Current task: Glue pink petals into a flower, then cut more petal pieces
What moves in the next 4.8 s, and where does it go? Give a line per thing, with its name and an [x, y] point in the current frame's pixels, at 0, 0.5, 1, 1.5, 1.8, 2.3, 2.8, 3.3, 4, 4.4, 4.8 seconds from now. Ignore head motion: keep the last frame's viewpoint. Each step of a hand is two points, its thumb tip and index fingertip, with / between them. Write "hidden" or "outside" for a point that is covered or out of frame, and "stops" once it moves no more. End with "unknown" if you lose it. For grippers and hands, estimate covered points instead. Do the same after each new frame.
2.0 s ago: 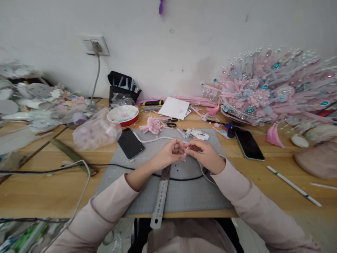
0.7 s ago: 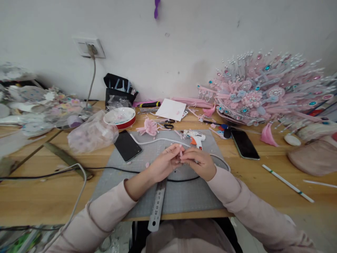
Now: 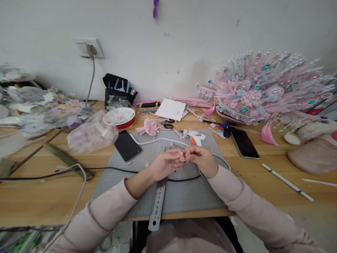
small pink fabric petal: [183, 158] [182, 159] [181, 156] [183, 155] [183, 155] [183, 159] [182, 160] [185, 151] [179, 146] [173, 139] [167, 141]
large silver scissors: hidden hidden hidden hidden hidden [200, 162] [200, 162] [200, 162] [196, 159] [197, 157] [195, 146]
left hand: [183, 157]/[181, 160] [183, 155]/[181, 158] [184, 152]/[181, 157] [184, 152]/[181, 158] [184, 151]/[181, 158] [186, 157]/[183, 160] [185, 155]/[183, 159] [187, 152]/[185, 155] [182, 146]/[178, 152] [175, 139]/[171, 144] [168, 142]/[165, 146]
right hand: [185, 156]/[186, 160] [183, 158]/[185, 158] [184, 156]/[186, 157] [184, 157]/[187, 158] [185, 156]/[187, 157] [184, 157]/[187, 157] [181, 158]/[185, 156] [185, 150]/[187, 153] [195, 156]/[201, 156] [202, 165]/[206, 167] [196, 161]/[197, 152]

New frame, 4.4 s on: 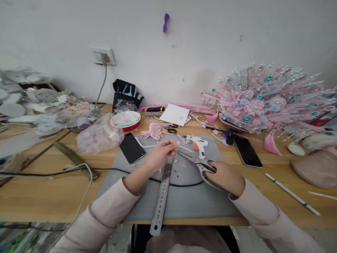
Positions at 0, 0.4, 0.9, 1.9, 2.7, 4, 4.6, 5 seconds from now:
small pink fabric petal: [177, 144] [172, 145] [167, 131] [167, 133] [174, 138] [192, 161] [191, 160] [192, 166]
large silver scissors: [199, 163] [198, 152] [197, 148] [200, 145] [201, 145] [205, 149] [207, 149] [208, 150]
left hand: [179, 144]/[175, 149] [173, 146]/[169, 150] [165, 133]/[165, 134] [166, 132]/[165, 132] [174, 139]/[172, 143] [194, 162]/[192, 168] [191, 158]/[191, 163] [194, 164]/[194, 166]
right hand: [204, 171]/[208, 173] [199, 166]/[200, 158] [197, 162]/[197, 154] [202, 157]/[205, 150] [200, 157]/[204, 155] [191, 161]/[199, 160] [193, 162]/[199, 157] [194, 166]/[199, 160]

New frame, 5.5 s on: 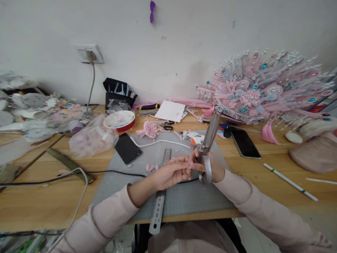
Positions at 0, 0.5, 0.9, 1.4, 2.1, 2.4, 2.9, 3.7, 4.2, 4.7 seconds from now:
small pink fabric petal: [190, 165] [191, 161] [180, 149] [171, 146] [168, 149] [171, 154] [171, 155] [172, 149] [173, 151] [169, 142]
large silver scissors: [205, 150] [203, 149] [211, 146] [201, 148] [200, 152] [201, 155] [201, 156] [202, 153] [202, 155] [199, 152]
left hand: [192, 164]/[190, 165] [192, 163]/[190, 165] [182, 150]/[179, 152] [172, 146]/[170, 147] [170, 149]/[167, 148] [172, 157]/[171, 154] [172, 157]/[170, 157] [174, 151]/[174, 153] [174, 153]/[176, 151] [172, 142]/[170, 145]
right hand: [190, 168]/[197, 158] [189, 165]/[197, 157] [199, 157]/[202, 150] [200, 171]/[201, 149] [199, 165]/[203, 143] [199, 165]/[204, 146] [200, 163]/[208, 153] [199, 162]/[208, 153] [200, 163]/[210, 155] [197, 160]/[207, 155]

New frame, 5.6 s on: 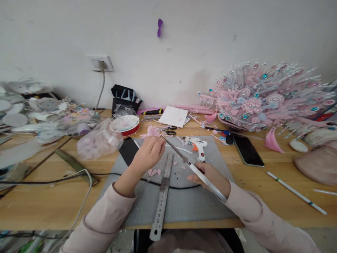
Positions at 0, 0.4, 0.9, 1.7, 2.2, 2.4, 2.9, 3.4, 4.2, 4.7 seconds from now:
small pink fabric petal: [163, 140] [166, 143] [167, 148] [165, 144] [166, 144] [164, 145] [167, 144] [167, 141] [167, 139] [151, 167]
large silver scissors: [189, 164] [192, 158] [194, 158] [190, 161] [190, 160] [190, 161] [190, 160] [189, 159] [190, 159] [205, 149]
left hand: [163, 144]/[165, 146] [165, 139]/[168, 149] [168, 147]/[165, 150] [165, 146]/[165, 149] [167, 140]/[168, 150] [167, 145]/[163, 150] [169, 144]/[164, 148] [168, 145]/[166, 150] [169, 141]/[167, 148] [151, 169]/[147, 172]
right hand: [184, 179]/[197, 178] [189, 171]/[200, 167] [191, 170]/[200, 164] [188, 175]/[200, 173] [188, 175]/[199, 172] [188, 175]/[198, 172] [189, 174]/[200, 172] [188, 174]/[199, 172] [188, 175]/[199, 172] [200, 167]/[196, 159]

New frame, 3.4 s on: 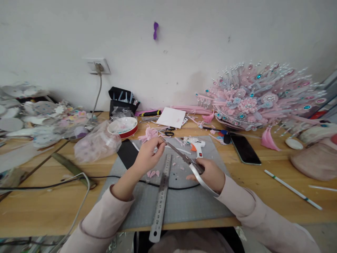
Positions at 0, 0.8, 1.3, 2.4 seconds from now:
small pink fabric petal: [164, 142] [165, 140] [149, 168] [142, 174]
large silver scissors: [187, 160] [189, 159] [203, 149] [207, 151]
left hand: [165, 145]/[164, 150] [166, 142]/[165, 149] [149, 170]/[145, 173] [142, 174]/[140, 175]
right hand: [186, 174]/[197, 172] [186, 175]/[197, 171] [198, 166]/[194, 159] [204, 168]/[196, 156]

